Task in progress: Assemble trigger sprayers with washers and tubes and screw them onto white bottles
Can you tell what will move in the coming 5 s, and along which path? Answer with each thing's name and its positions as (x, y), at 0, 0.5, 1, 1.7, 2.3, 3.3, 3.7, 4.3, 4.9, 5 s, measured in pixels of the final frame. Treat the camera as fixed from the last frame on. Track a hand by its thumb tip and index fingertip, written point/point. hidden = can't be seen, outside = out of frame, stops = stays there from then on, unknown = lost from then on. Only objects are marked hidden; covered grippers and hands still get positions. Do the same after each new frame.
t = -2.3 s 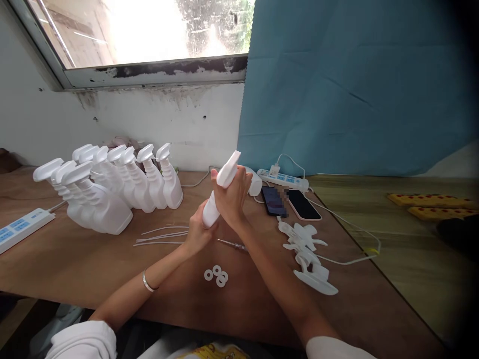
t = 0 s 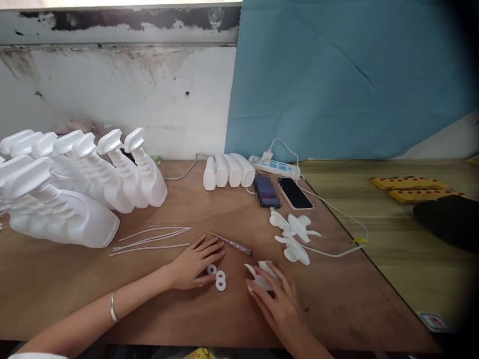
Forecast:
white trigger sprayer head: (263, 276) (219, 237) (213, 231) (211, 238) (211, 236) (213, 235) (214, 235) (214, 236) (208, 242) (208, 243)
white ring washer: (212, 269) (205, 239) (211, 228) hidden hidden (212, 234) (213, 234) (212, 237) (208, 240) (208, 241)
left hand: (214, 278)/(226, 254) (212, 243)/(207, 241) (205, 226)/(213, 220) (212, 233)/(209, 223) (212, 241)/(211, 237) (213, 242)/(212, 233) (214, 240)/(214, 234) (213, 241)/(212, 237) (210, 251)/(210, 245) (209, 252)/(210, 246)
right hand: (258, 288)/(250, 281) (213, 245)/(217, 238) (218, 237)/(213, 227) (211, 243)/(210, 233) (213, 241)/(212, 236) (214, 239)/(216, 227) (214, 240)/(215, 229) (215, 240)/(213, 232) (211, 249)/(206, 242) (211, 249)/(207, 244)

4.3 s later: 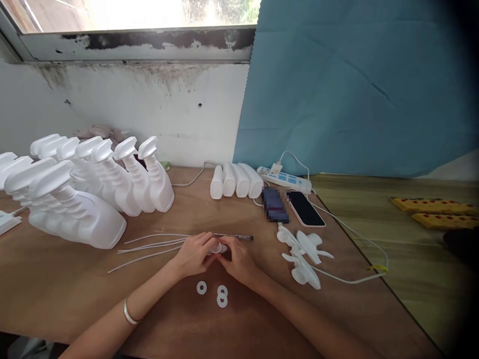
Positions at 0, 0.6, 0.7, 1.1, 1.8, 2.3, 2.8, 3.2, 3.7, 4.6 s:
white trigger sprayer head: (219, 247) (212, 253) (211, 254) (211, 255) (204, 260) (208, 257) (207, 258) (209, 259) stops
thin white dip tube: (144, 257) (144, 257) (144, 257) (144, 257) (143, 256) (153, 255) (160, 209) (180, 211) (172, 239) (180, 226)
left hand: (217, 252)/(216, 248) (213, 263)/(213, 256) (212, 264)/(213, 258) (211, 264)/(212, 259) (180, 247)/(184, 241) (139, 266)/(139, 267) (184, 238)/(181, 233) (205, 241)/(199, 235) (209, 258)/(206, 254) (207, 253)/(206, 250)
right hand: (219, 252)/(218, 243) (214, 260)/(210, 253) (214, 260)/(210, 256) (214, 262)/(210, 258) (212, 266)/(210, 262) (213, 265)/(210, 248) stops

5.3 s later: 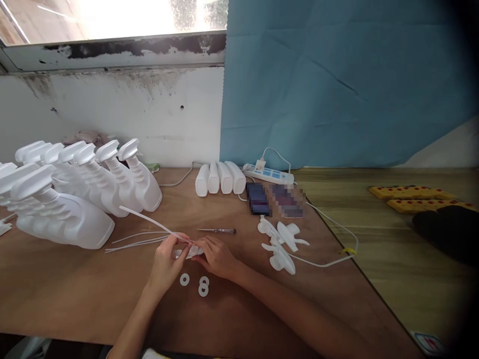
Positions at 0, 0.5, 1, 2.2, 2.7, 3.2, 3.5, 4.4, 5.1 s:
thin white dip tube: (156, 223) (162, 215) (165, 213) (170, 219) (172, 218) (167, 216) (162, 216) (206, 215) (214, 248)
left hand: (189, 245)/(188, 245) (187, 244)/(187, 243) (188, 243)/(189, 243) (187, 245)/(189, 247) (187, 245)/(190, 246) (189, 244)/(190, 245) (187, 243)/(188, 245) (192, 244)/(189, 251) (191, 248)/(187, 254)

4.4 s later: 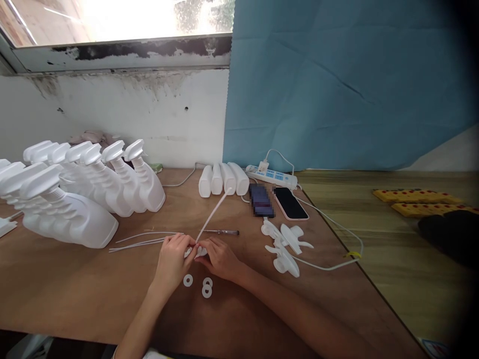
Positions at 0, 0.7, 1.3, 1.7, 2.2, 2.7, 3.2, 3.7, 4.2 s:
thin white dip tube: (210, 216) (218, 250) (204, 249) (220, 232) (224, 217) (210, 217) (205, 219) (210, 214) (202, 225)
white plastic bottle body: (205, 182) (205, 182) (205, 182) (205, 182) (205, 182) (205, 182) (205, 182) (206, 180) (184, 171)
left hand: (196, 245)/(193, 252) (195, 249)/(191, 256) (198, 250)/(194, 255) (196, 247)/(193, 255) (203, 242)/(198, 245) (198, 243)/(192, 252) (192, 217)/(191, 207) (210, 183)/(198, 176) (179, 174)/(177, 174)
right hand: (196, 258)/(197, 248) (197, 259)/(197, 247) (196, 261)/(197, 249) (197, 259)/(198, 248) (197, 257)/(200, 249) (197, 258)/(197, 249) (197, 258)/(197, 248) (198, 257)/(197, 246) (200, 252)/(202, 239)

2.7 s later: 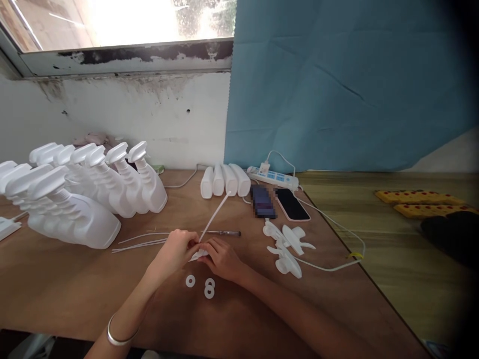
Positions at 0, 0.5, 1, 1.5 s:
thin white dip tube: (213, 217) (208, 220) (212, 215) (205, 226)
white plastic bottle body: (207, 183) (207, 183) (208, 181) (186, 172)
left hand: (201, 243)/(195, 253) (194, 218)/(193, 208) (212, 184)/(200, 177) (181, 175)/(180, 175)
right hand: (199, 258)/(200, 250) (200, 258)/(199, 248) (200, 257)/(200, 246) (202, 252)/(205, 239)

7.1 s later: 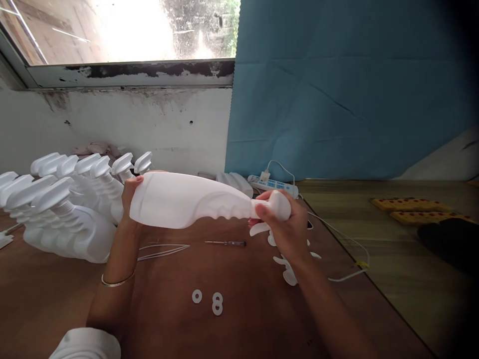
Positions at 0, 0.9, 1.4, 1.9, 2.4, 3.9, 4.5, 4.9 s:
white trigger sprayer head: (274, 207) (281, 191) (281, 186) (241, 219) (217, 233) (212, 205) (74, 187) (87, 192)
white plastic bottle body: (187, 199) (195, 191) (197, 200) (197, 239) (211, 269) (208, 260) (116, 233) (113, 233)
left hand: (144, 176)/(163, 175) (169, 203)/(167, 178) (172, 207)/(172, 182) (235, 239)/(226, 203) (231, 245)/(216, 218) (222, 236)/(217, 221) (114, 217)/(100, 207) (114, 219)/(96, 210)
right hand: (253, 206)/(259, 202) (293, 182)/(260, 182) (286, 191)/(278, 206) (242, 219)/(263, 241) (198, 251)/(212, 215) (202, 216)/(205, 211) (159, 260)/(153, 241) (180, 267)/(168, 258)

